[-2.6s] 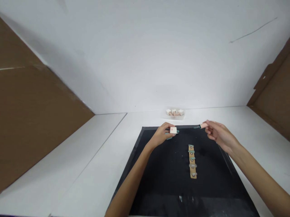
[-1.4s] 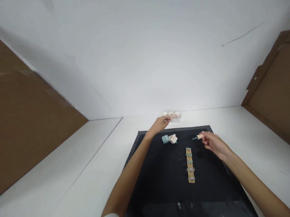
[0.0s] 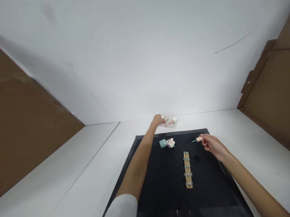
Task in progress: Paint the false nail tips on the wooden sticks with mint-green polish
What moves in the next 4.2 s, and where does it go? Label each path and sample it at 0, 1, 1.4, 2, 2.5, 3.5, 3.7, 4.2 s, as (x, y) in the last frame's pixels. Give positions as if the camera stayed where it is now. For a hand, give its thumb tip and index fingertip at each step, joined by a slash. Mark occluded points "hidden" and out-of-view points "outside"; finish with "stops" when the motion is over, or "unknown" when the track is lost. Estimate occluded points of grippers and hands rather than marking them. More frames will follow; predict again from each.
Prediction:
left hand: (165, 120)/(163, 118) (166, 119)/(166, 117) (163, 126)/(165, 126) (174, 118)/(172, 115) (173, 113)/(171, 111) stops
right hand: (199, 135)/(200, 138) (201, 134)/(203, 138) (199, 135)/(200, 138) (200, 135)/(202, 140) (201, 136)/(203, 141) stops

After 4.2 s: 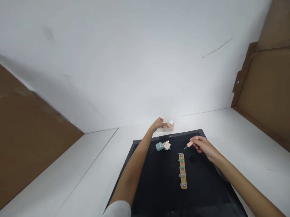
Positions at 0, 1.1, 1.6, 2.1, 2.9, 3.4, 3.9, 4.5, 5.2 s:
pink-handled nail polish brush: (190, 144) (190, 144) (191, 143) (190, 142) (186, 139) (178, 142) (181, 138) (174, 153) (175, 151)
wooden stand with false nail tips: (183, 171) (183, 171) (183, 171) (183, 171) (181, 146) (176, 150) (168, 161) (174, 170) (173, 170)
right hand: (190, 139)/(191, 143) (189, 139)/(191, 143) (190, 138)/(192, 142) (189, 137)/(191, 141) (188, 136)/(189, 137) (180, 141)/(181, 140) (182, 136)/(181, 138) (175, 147)/(174, 152) (177, 148)/(175, 150)

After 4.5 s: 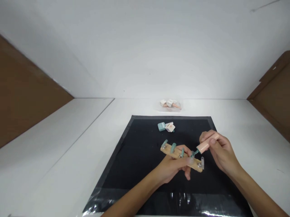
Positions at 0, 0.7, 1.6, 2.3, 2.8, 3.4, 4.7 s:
pink-handled nail polish brush: (205, 145) (209, 144) (206, 153) (209, 151) (207, 151) (206, 152) (206, 159)
wooden stand with false nail tips: (182, 157) (180, 157) (184, 159) (183, 161) (183, 162) (184, 162) (186, 166)
left hand: (193, 159)/(189, 158) (192, 158)/(188, 158) (195, 164)/(192, 163) (195, 165)/(191, 164) (195, 167)/(191, 165) (197, 170)/(193, 167) (200, 179)/(194, 174)
right hand: (209, 138)/(202, 143) (214, 141)/(207, 142) (204, 149)/(205, 154) (209, 147)/(209, 152) (202, 146)/(207, 155) (201, 145)/(208, 152) (202, 149)/(206, 154)

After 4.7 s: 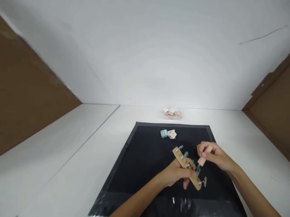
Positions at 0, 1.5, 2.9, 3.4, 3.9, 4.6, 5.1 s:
pink-handled nail polish brush: (203, 159) (198, 152) (197, 152) (198, 152) (200, 150) (198, 140) (202, 151)
wooden stand with false nail tips: (187, 168) (181, 160) (182, 160) (181, 159) (179, 159) (177, 153) (179, 156)
left hand: (198, 175)/(194, 172) (186, 162)/(186, 163) (187, 161)/(187, 162) (186, 162)/(186, 163) (184, 161)/(184, 163) (184, 155)/(182, 155) (188, 159)/(186, 159)
right hand: (200, 150)/(203, 155) (196, 148)/(198, 155) (199, 149)/(198, 154) (200, 149)/(198, 153) (201, 147)/(200, 154) (203, 138)/(200, 137) (204, 147)/(202, 149)

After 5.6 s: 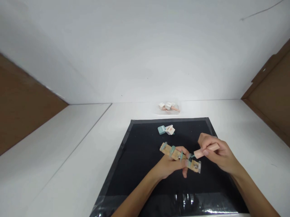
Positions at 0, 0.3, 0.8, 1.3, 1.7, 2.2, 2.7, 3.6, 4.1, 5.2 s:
pink-handled nail polish brush: (202, 152) (203, 148) (203, 154) (205, 157) (203, 149) (202, 153) (204, 156) (203, 148) stops
left hand: (189, 162)/(187, 160) (190, 163)/(187, 160) (191, 164)/(188, 161) (193, 166)/(190, 160) (188, 169)/(191, 163) (189, 167)/(192, 161) (187, 167)/(191, 160) (194, 164)/(188, 160) (194, 163)/(188, 159) (188, 167)/(189, 161)
right hand: (202, 150)/(203, 155) (203, 143)/(204, 149) (201, 150)/(203, 158) (202, 150)/(207, 160) (200, 143)/(204, 153) (198, 148)/(203, 158) (200, 149)/(205, 159) (201, 142)/(203, 149) (201, 146)/(202, 152) (199, 147)/(203, 156)

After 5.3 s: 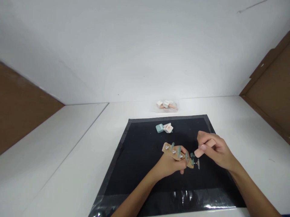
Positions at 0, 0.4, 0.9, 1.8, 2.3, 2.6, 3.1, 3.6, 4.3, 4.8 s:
pink-handled nail polish brush: (202, 150) (201, 154) (201, 149) (201, 152) (199, 151) (200, 153) (201, 152) (201, 148) (199, 140) (201, 143)
left hand: (185, 166)/(187, 159) (185, 166)/(187, 160) (185, 166)/(187, 160) (186, 166)/(187, 159) (186, 166)/(187, 160) (185, 167)/(187, 160) (184, 168)/(186, 160) (184, 167)/(186, 160) (187, 166)/(185, 158) (190, 161)/(184, 158)
right hand: (197, 145)/(202, 153) (196, 146)/(202, 155) (196, 143)/(201, 152) (197, 144)/(198, 152) (195, 145)/(198, 152) (196, 145)/(198, 152) (197, 144)/(199, 151) (197, 140)/(199, 147) (200, 135)/(198, 140) (204, 136)/(199, 140)

